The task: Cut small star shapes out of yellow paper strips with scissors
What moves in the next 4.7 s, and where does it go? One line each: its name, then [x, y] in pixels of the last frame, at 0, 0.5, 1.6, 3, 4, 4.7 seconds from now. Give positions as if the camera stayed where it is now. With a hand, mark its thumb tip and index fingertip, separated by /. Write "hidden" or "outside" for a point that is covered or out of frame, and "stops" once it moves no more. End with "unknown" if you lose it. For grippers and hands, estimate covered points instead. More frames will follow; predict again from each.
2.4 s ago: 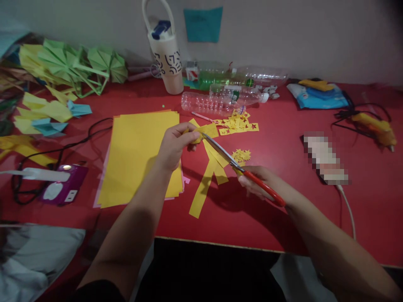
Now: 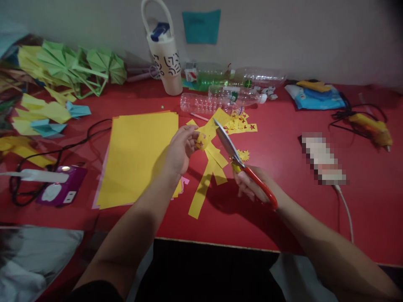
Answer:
yellow paper strip with star cutouts: [211, 128] [210, 130] [192, 134] [195, 128] stops
left hand: [197, 130]/[196, 130] [222, 142]/[217, 164] [202, 136]/[198, 143] [201, 136]/[198, 136] stops
right hand: [235, 171]/[241, 183] [230, 176]/[242, 185] [228, 183]/[242, 188] [232, 182]/[243, 188] stops

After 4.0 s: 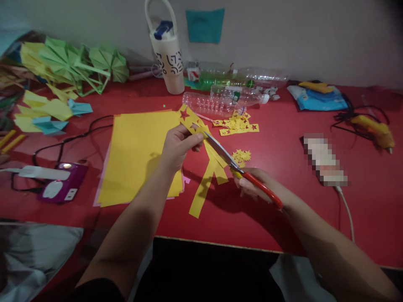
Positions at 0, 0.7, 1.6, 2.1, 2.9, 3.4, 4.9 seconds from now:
left hand: [202, 136]/[200, 136] [202, 137]/[200, 136] [203, 137]/[197, 135] [210, 136]/[202, 137] [210, 136]/[202, 138] [209, 136]/[202, 138] [203, 137]/[198, 141]

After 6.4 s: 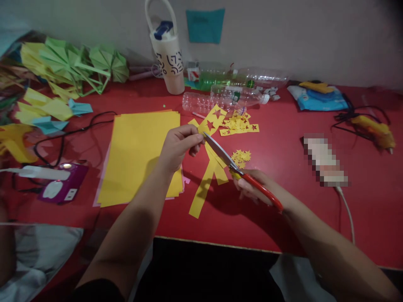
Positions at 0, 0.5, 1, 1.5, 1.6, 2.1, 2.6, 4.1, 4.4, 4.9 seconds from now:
yellow paper strip with star cutouts: [210, 124] [210, 124] [211, 123] [208, 124] [207, 122] [205, 122] [205, 122] [213, 131] stops

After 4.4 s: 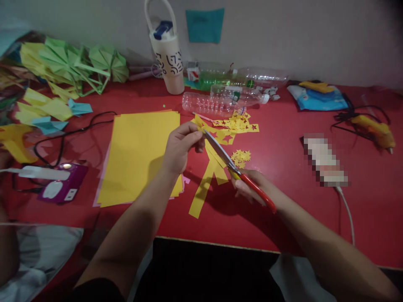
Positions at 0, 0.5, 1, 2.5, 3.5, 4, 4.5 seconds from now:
scissors with red and yellow handles: [237, 172] [238, 172] [238, 172] [238, 172] [238, 172] [242, 165] [283, 137]
yellow paper strip with star cutouts: [213, 134] [214, 134] [214, 134] [219, 131] [221, 128] [215, 132] [241, 158]
left hand: [201, 133]/[197, 138] [203, 134]/[199, 139] [201, 134]/[199, 139] [208, 135]/[201, 139] [209, 136]/[202, 141] [208, 138]/[202, 140] [232, 158]/[226, 159]
right hand: [228, 184]/[239, 189] [228, 182]/[240, 189] [228, 183]/[243, 190] [231, 181]/[237, 190] [230, 180]/[239, 190] [231, 175]/[242, 183] [246, 159]/[259, 153]

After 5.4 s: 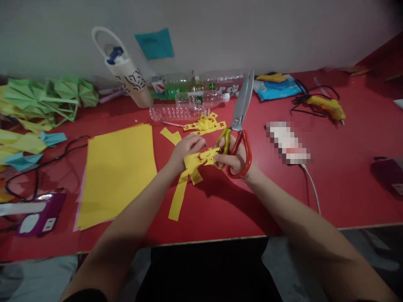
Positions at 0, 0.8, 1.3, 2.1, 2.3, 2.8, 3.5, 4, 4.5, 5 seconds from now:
scissors with red and yellow handles: [238, 128] [216, 141] [225, 134] [207, 165] [205, 168] stops
yellow paper strip with star cutouts: [204, 158] [182, 144] [198, 152] [157, 132] [158, 134] [160, 135] stops
left hand: [206, 144]/[204, 152] [185, 147]/[180, 150] [199, 157]/[196, 156] [163, 141]/[160, 147] [163, 142]/[162, 147] [166, 144]/[165, 149] stops
right hand: [211, 157]/[221, 147] [193, 166]/[206, 158] [199, 161]/[212, 155] [195, 177]/[214, 176] [193, 181]/[214, 180] [192, 181]/[213, 182] [191, 179]/[214, 183] stops

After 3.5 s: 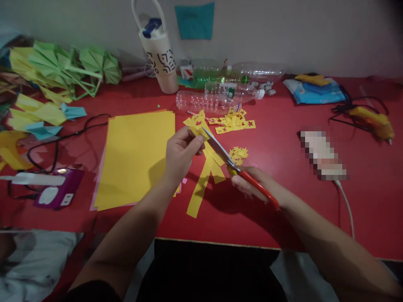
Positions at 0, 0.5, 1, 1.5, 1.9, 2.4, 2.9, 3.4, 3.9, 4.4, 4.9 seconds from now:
yellow paper strip with star cutouts: [199, 125] [199, 125] [199, 125] [199, 125] [198, 124] [186, 120] [193, 127] [193, 127] [192, 127] [195, 122] [200, 120]
left hand: [203, 137]/[200, 142] [204, 136]/[200, 142] [203, 137]/[200, 142] [204, 137]/[200, 142] [204, 137]/[200, 142] [203, 136]/[200, 143] [205, 135]/[204, 145] [205, 136]/[205, 146] [205, 135]/[204, 145] [198, 129]/[192, 139] [198, 130]/[194, 137]
right hand: [226, 179]/[245, 186] [227, 178]/[246, 185] [226, 178]/[244, 185] [227, 177]/[244, 184] [226, 177]/[244, 184] [228, 179]/[240, 185] [226, 182]/[236, 188] [223, 179]/[237, 188] [220, 180]/[238, 188] stops

